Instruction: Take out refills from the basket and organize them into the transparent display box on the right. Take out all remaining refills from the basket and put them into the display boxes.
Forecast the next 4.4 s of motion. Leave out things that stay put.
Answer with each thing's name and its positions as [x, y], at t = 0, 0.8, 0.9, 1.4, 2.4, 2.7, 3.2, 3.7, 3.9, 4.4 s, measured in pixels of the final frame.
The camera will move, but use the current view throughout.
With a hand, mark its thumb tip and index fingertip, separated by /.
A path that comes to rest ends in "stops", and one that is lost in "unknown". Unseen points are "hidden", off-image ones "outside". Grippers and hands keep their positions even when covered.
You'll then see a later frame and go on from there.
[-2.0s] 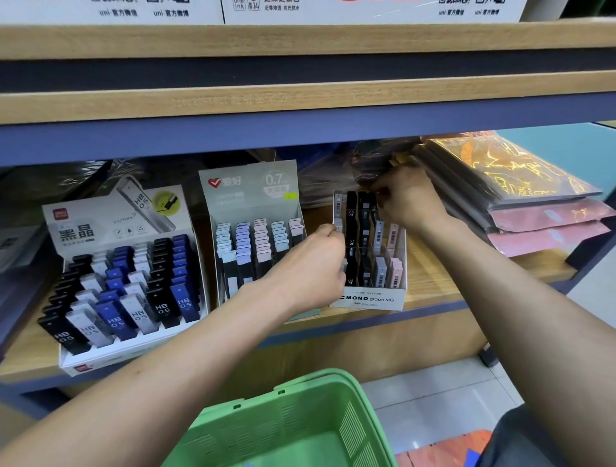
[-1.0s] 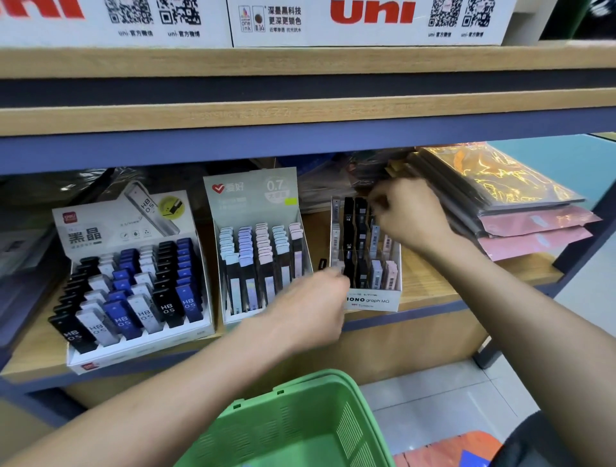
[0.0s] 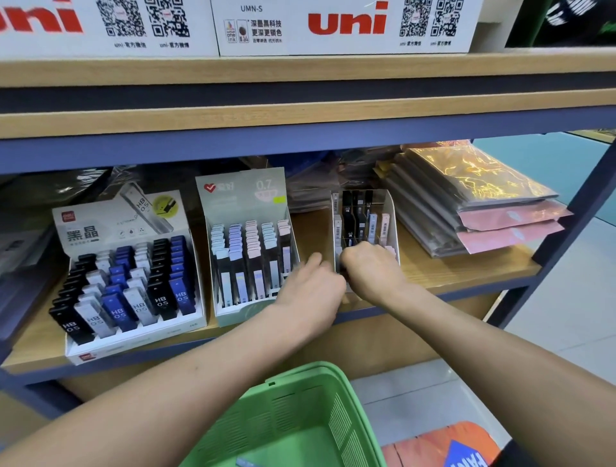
black refill case: hidden hidden hidden hidden [366, 210] [366, 200] [355, 206] [350, 209] stops
left hand: [321, 287]/[326, 282] [343, 306]/[347, 311] [340, 307]/[344, 313] [300, 276]/[321, 275] [303, 249]/[322, 247] [302, 256]/[319, 256] [305, 255]/[319, 257] [298, 263]/[314, 263] [298, 264]/[314, 263] [268, 322]/[282, 313]
right hand: [356, 268]/[350, 268] [402, 219]/[407, 214] [406, 227]/[414, 223] [389, 241]/[388, 245] [364, 192]/[365, 183] [371, 185]/[371, 174] [366, 198]/[358, 197] [382, 209]/[374, 207] [380, 213]/[372, 213] [305, 298]/[299, 301]

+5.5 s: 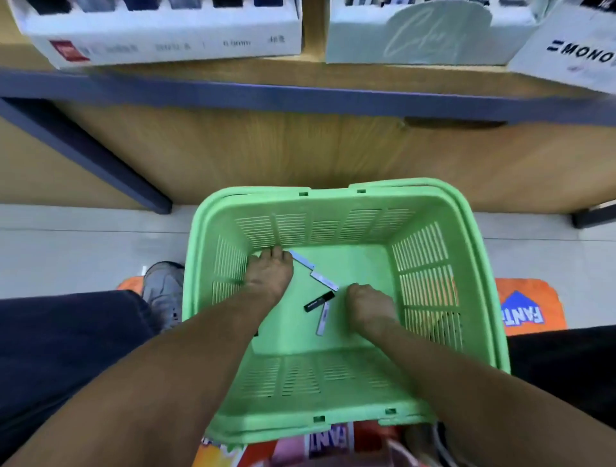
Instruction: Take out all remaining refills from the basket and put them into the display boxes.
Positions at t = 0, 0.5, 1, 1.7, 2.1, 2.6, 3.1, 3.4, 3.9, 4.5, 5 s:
light blue refill case: [301, 260] [301, 260] [301, 260] [301, 260] [301, 260] [311, 265] [317, 268] [324, 270] [540, 75] outside outside
pink refill case: [322, 319] [322, 319] [322, 319] [322, 319] [322, 319] [332, 290] [339, 266] [372, 236] hidden outside outside
pink refill case: [324, 280] hidden hidden hidden hidden hidden [319, 283] [340, 248] outside outside outside
left hand: [266, 273]/[277, 252] [260, 304]/[256, 282] [262, 311]/[260, 288] [311, 296]/[308, 305] [323, 284]/[315, 293] [298, 265]/[303, 262] [312, 291]/[307, 289] [332, 267]/[331, 275] outside outside outside
right hand: [358, 301]/[354, 297] [327, 283]/[325, 279] [326, 320]/[330, 312] [326, 299]/[330, 306] [310, 313]/[310, 306] [313, 330]/[318, 319] [343, 261]/[336, 267] [366, 244]/[355, 219] outside outside outside

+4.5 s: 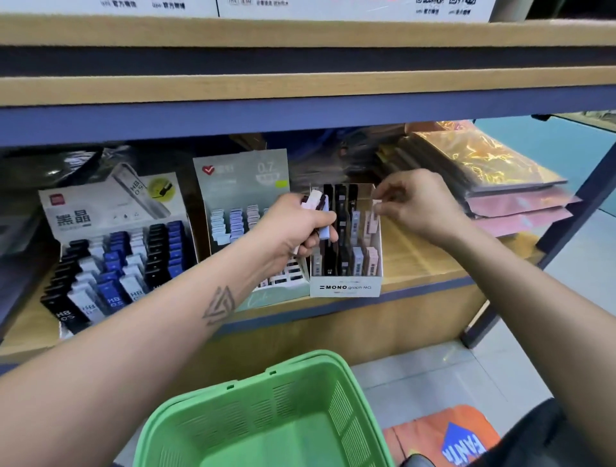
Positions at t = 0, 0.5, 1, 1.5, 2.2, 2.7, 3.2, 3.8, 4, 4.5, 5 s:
light blue refill case: [324, 223] [333, 234] [341, 238] [344, 223] [366, 205] [353, 232] [354, 223] stops
pink refill case: [313, 200] [322, 213] [323, 226] [304, 220] [302, 215] [308, 220] [318, 231] [299, 229] [298, 226] [303, 216] [309, 210]
black refill case: hidden hidden hidden [314, 222] [312, 217] [318, 223] [331, 235] [342, 230] [342, 227] [339, 220] [351, 206]
left hand: [329, 219]/[324, 220] [338, 232]/[331, 231] [347, 244]/[339, 240] [324, 242]/[323, 234] [324, 235]/[322, 232] [328, 241]/[325, 237] [338, 252]/[343, 247] [326, 246]/[333, 248] [324, 244]/[328, 244] [324, 240]/[318, 225] [335, 230]/[332, 227]
right hand: [374, 206]/[373, 197] [372, 218]/[373, 220] [360, 212]/[356, 211] [363, 226]/[351, 207] [374, 196]/[373, 183] [354, 219]/[352, 213] [349, 214]/[340, 211] [358, 223]/[351, 213] [359, 224]/[349, 209] [360, 225]/[352, 207] [364, 195]/[359, 187]

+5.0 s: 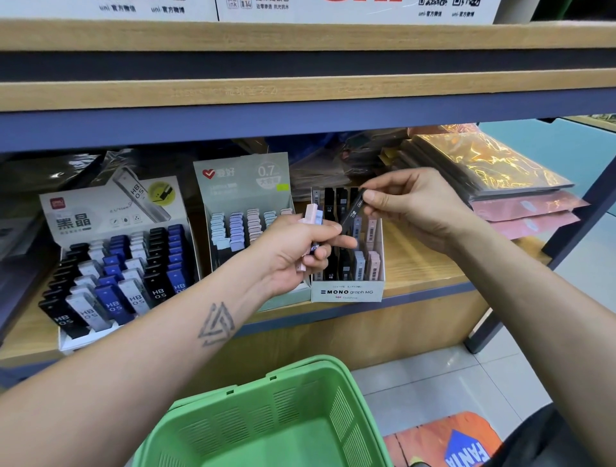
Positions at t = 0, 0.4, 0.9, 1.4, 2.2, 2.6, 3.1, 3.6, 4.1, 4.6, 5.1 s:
pink refill case: [310, 215] [300, 204] [307, 209] [319, 218] [311, 219] [310, 220] [313, 223] [306, 219] [301, 215] [304, 218] [314, 224]
black refill case: [352, 211] [346, 225] [341, 225] [351, 221] [360, 195] [359, 203] [354, 205] [354, 205] [354, 205] hidden hidden
black refill case: hidden hidden hidden hidden hidden hidden hidden [324, 217] [363, 181] [358, 202] hidden
left hand: [336, 235]/[333, 232] [327, 228]/[325, 217] [329, 233]/[323, 222] [339, 243]/[333, 233] [329, 243]/[329, 242] [327, 245]/[327, 243] [330, 249]/[332, 242] [331, 233]/[335, 235] [323, 231]/[324, 233] [326, 237]/[327, 237] [334, 245]/[337, 238]
right hand: [365, 200]/[361, 192] [358, 231]/[350, 217] [343, 235]/[335, 207] [362, 204]/[361, 191] [370, 176]/[367, 166] [368, 186]/[363, 179] [364, 185]/[356, 179] [334, 213]/[330, 205] [375, 173]/[373, 159] [367, 183]/[361, 175] [340, 192]/[337, 190]

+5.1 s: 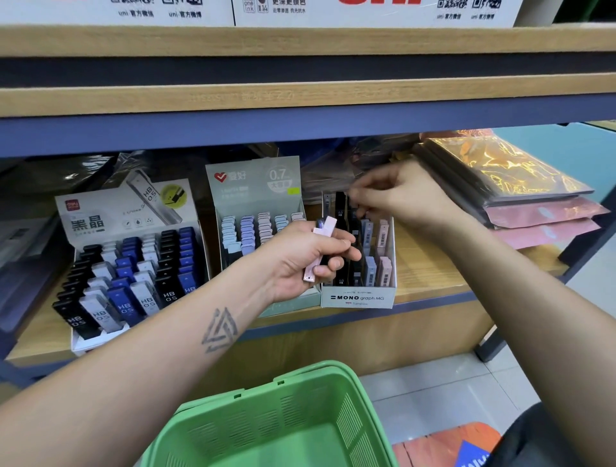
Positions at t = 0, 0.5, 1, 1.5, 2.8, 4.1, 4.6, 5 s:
pink refill case: [326, 229] [341, 230] [348, 226] [393, 221] [388, 234] hidden hidden hidden
pink refill case: [311, 272] [305, 259] [312, 270] [313, 267] [315, 272] [326, 225] [346, 239] [342, 232]
left hand: [346, 251]/[350, 243] [339, 236]/[344, 240] [337, 221]/[344, 225] [341, 224]/[345, 227] [346, 234]/[349, 238] [324, 223]/[345, 218] [349, 267]/[365, 247] [342, 263]/[358, 247]
right hand: [353, 196]/[349, 195] [351, 212]/[352, 208] [349, 236]/[342, 221] [395, 211]/[390, 204] [380, 220]/[390, 221] [337, 222]/[329, 214] [346, 239]/[340, 213] [345, 228]/[339, 216]

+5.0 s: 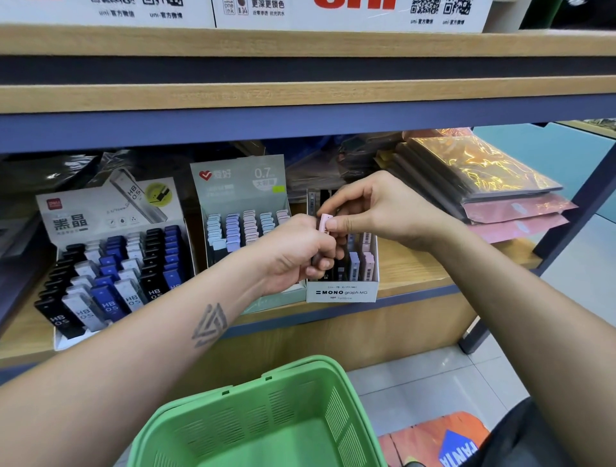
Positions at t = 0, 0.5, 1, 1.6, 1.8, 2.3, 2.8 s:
pink refill case: [324, 228] [370, 191] [365, 210] [365, 209] [365, 208] hidden hidden
left hand: [324, 258]/[341, 242] [335, 224]/[330, 212] [333, 260]/[333, 232] [325, 256]/[324, 225] [323, 256]/[323, 225] [322, 258]/[322, 227] [319, 247]/[321, 239]
right hand: [327, 223]/[321, 213] [376, 173]/[372, 158] [364, 195]/[360, 187] [365, 191]/[356, 185] [374, 192]/[347, 193] [368, 212]/[354, 211] [350, 210]/[329, 211]

